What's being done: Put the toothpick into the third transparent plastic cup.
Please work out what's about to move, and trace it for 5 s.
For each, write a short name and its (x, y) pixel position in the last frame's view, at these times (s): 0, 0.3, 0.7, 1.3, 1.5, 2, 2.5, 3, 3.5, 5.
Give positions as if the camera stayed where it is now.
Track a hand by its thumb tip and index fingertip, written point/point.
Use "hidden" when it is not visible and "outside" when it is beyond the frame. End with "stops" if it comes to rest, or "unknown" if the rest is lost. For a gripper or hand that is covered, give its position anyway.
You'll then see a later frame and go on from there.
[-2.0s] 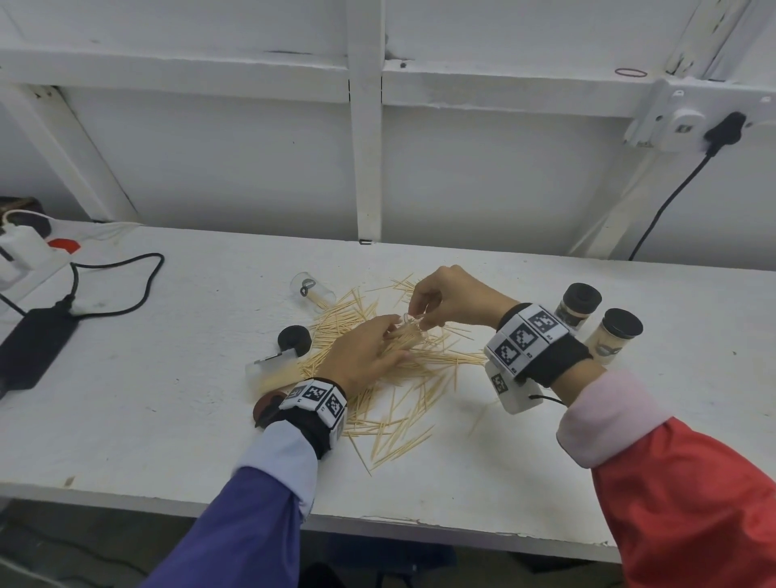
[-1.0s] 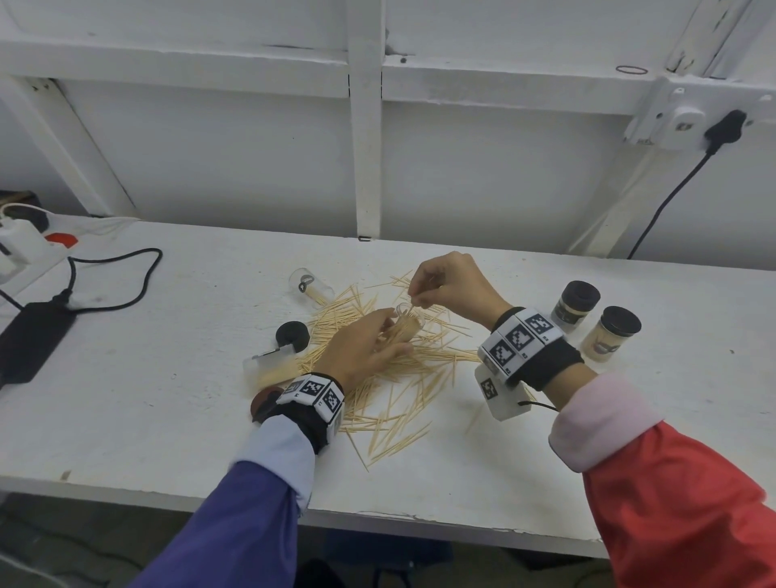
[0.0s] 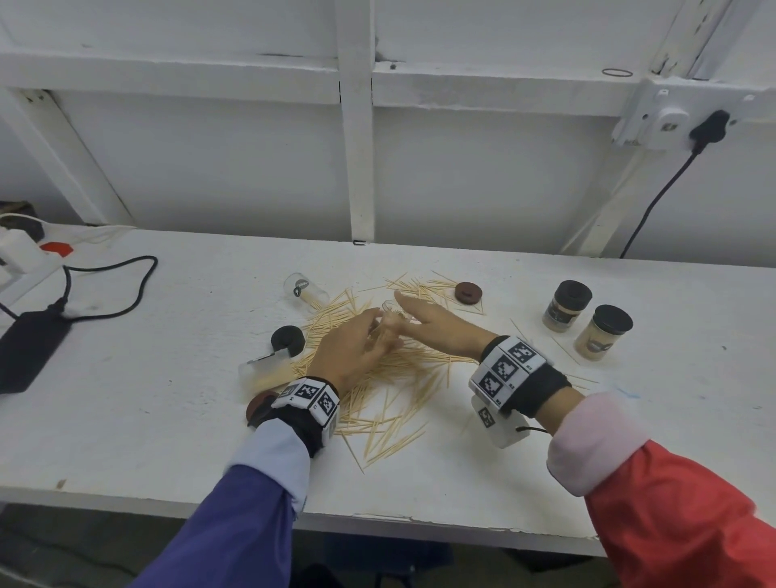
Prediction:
transparent plastic cup with toothpicks: (387, 324) (393, 320) (394, 329) (394, 335) (393, 338) (385, 321) (378, 314) (377, 315) (378, 314) (393, 327)
bunch of toothpicks: hidden hidden hidden hidden hidden hidden (391, 352) (387, 354) (402, 358) (400, 315)
left hand: (404, 335)/(388, 316) (402, 342)/(387, 298) (398, 349)/(388, 303) (398, 349)/(387, 313) (402, 353)/(389, 317) (387, 335)/(375, 302) (380, 329)/(366, 299) (380, 329)/(365, 299) (381, 330)/(365, 298) (399, 340)/(384, 307)
right hand: (384, 322)/(396, 292) (396, 332)/(396, 305) (404, 344)/(404, 313) (441, 374)/(466, 337) (442, 379)/(453, 343) (411, 395)/(407, 330) (385, 371)/(384, 333) (389, 357)/(389, 351) (413, 350)/(414, 352) (422, 322)/(417, 320)

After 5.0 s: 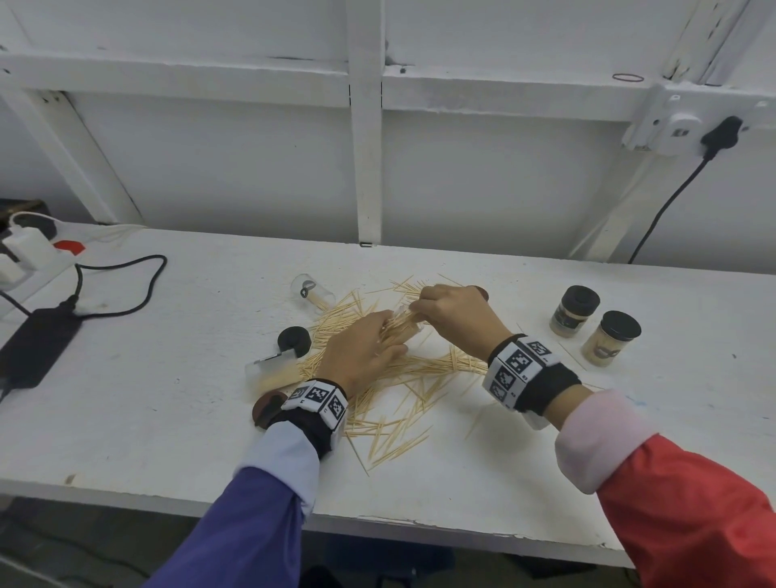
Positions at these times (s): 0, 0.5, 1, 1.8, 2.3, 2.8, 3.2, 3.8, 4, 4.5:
right hand: (428, 325)/(423, 323) (418, 329)/(413, 322) (433, 330)/(424, 316) (421, 327)/(411, 310) (407, 320)/(408, 311) (421, 344)/(424, 317) (421, 316)/(422, 311) (409, 317)/(414, 307) (400, 313)/(399, 299) (414, 342)/(417, 311)

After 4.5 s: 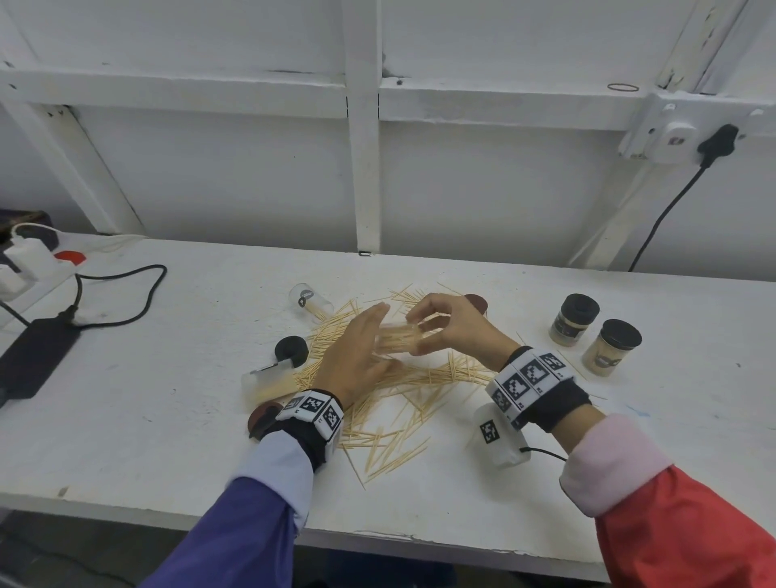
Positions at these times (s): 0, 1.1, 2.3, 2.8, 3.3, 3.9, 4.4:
transparent plastic cup with toothpicks: (398, 338) (401, 352) (405, 359) (404, 361) (409, 366) (415, 371) (421, 377)
bunch of toothpicks: hidden (508, 384) (499, 383) (471, 377) (454, 355) (434, 359) (435, 366)
left hand: (399, 358)/(386, 303) (408, 369)/(395, 332) (412, 377)/(399, 340) (410, 377)/(402, 342) (415, 383)/(409, 345) (424, 387)/(416, 354) (428, 395)/(422, 358)
right hand: (411, 351)/(414, 320) (512, 373)/(524, 348) (510, 387)/(513, 389) (484, 376)/(488, 383) (464, 354)/(463, 359) (443, 358)/(443, 361) (445, 358)/(448, 360)

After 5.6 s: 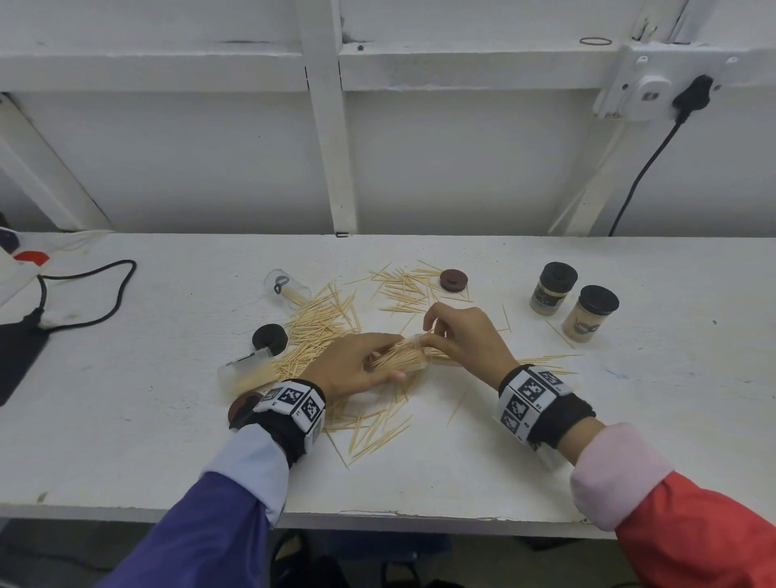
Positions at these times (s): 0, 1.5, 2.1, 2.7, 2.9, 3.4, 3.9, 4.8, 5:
transparent plastic cup with toothpicks: (400, 358) (385, 341) (381, 335) (396, 354) stops
bunch of toothpicks: (439, 356) (432, 350) (432, 330) (415, 334) (410, 337) (417, 343) (427, 339) (428, 335) (423, 340)
left hand: (406, 371)/(406, 337) (396, 356)/(382, 325) (393, 346)/(375, 316) (404, 363)/(400, 339) stops
right hand: (417, 338)/(428, 329) (446, 348)/(455, 349) (442, 328)/(451, 336) (428, 330)/(428, 332) (420, 338)/(420, 334) (437, 346)/(409, 305) (433, 338)/(433, 332) (442, 334)/(426, 327) (441, 341)/(412, 321)

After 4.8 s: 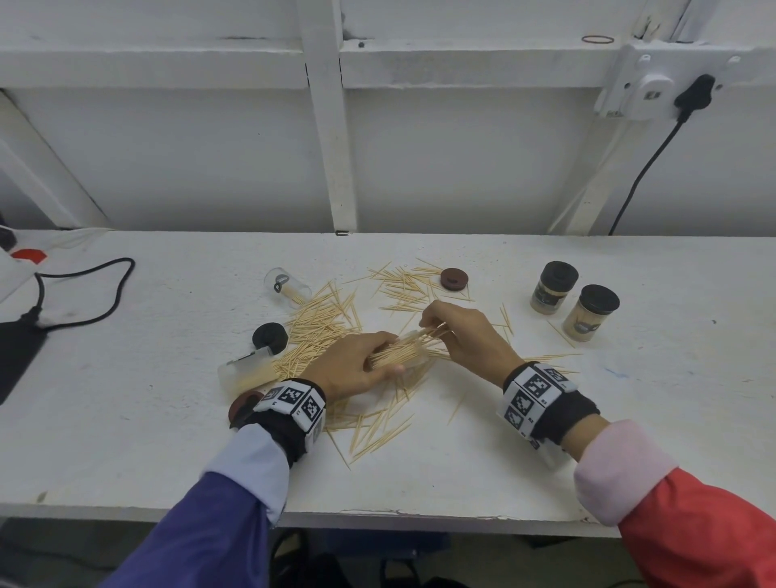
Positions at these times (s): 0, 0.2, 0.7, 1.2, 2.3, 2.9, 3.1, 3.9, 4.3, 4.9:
transparent plastic cup with toothpicks: (398, 353) (402, 354) (399, 348) (392, 333) (373, 320) (378, 325) (377, 327) (374, 329) (390, 339) (394, 347)
bunch of toothpicks: hidden hidden hidden hidden (409, 358) (406, 362) (406, 359) (408, 325) (405, 323) (412, 327)
left hand: (404, 364)/(400, 339) (408, 366)/(402, 341) (408, 358)/(399, 332) (405, 348)/(388, 322) (378, 338)/(361, 312) (382, 343)/(367, 316) (383, 346)/(367, 318) (376, 343)/(368, 310) (399, 354)/(387, 319) (404, 357)/(399, 332)
right hand: (442, 334)/(427, 326) (442, 341)/(413, 321) (443, 351)/(390, 295) (440, 350)/(405, 292) (416, 381)/(411, 344) (415, 356)/(410, 353) (416, 352)/(416, 355) (419, 327)/(418, 326) (416, 323)/(414, 322) (410, 325)/(422, 317)

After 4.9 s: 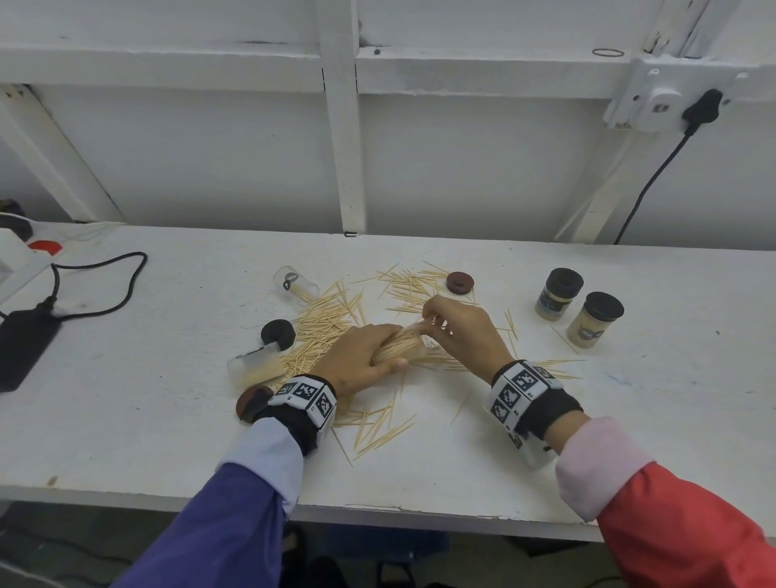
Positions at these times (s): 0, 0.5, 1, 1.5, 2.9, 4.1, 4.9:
transparent plastic cup with toothpicks: (400, 347) (400, 347) (401, 348) (400, 346) (376, 316) (398, 341) (401, 345)
few wooden toothpicks: hidden hidden hidden hidden (417, 342) (411, 326) (413, 325)
left hand: (409, 357)/(405, 332) (410, 357)/(405, 336) (410, 359)/(404, 338) (411, 357)/(404, 336) (377, 331)/(362, 302) (406, 355)/(395, 324) (412, 358)/(403, 337)
right hand: (417, 326)/(428, 318) (420, 326)/(421, 321) (421, 323)/(419, 319) (417, 320)/(413, 307) (425, 333)/(424, 339) (429, 328)/(415, 327) (427, 320)/(417, 318)

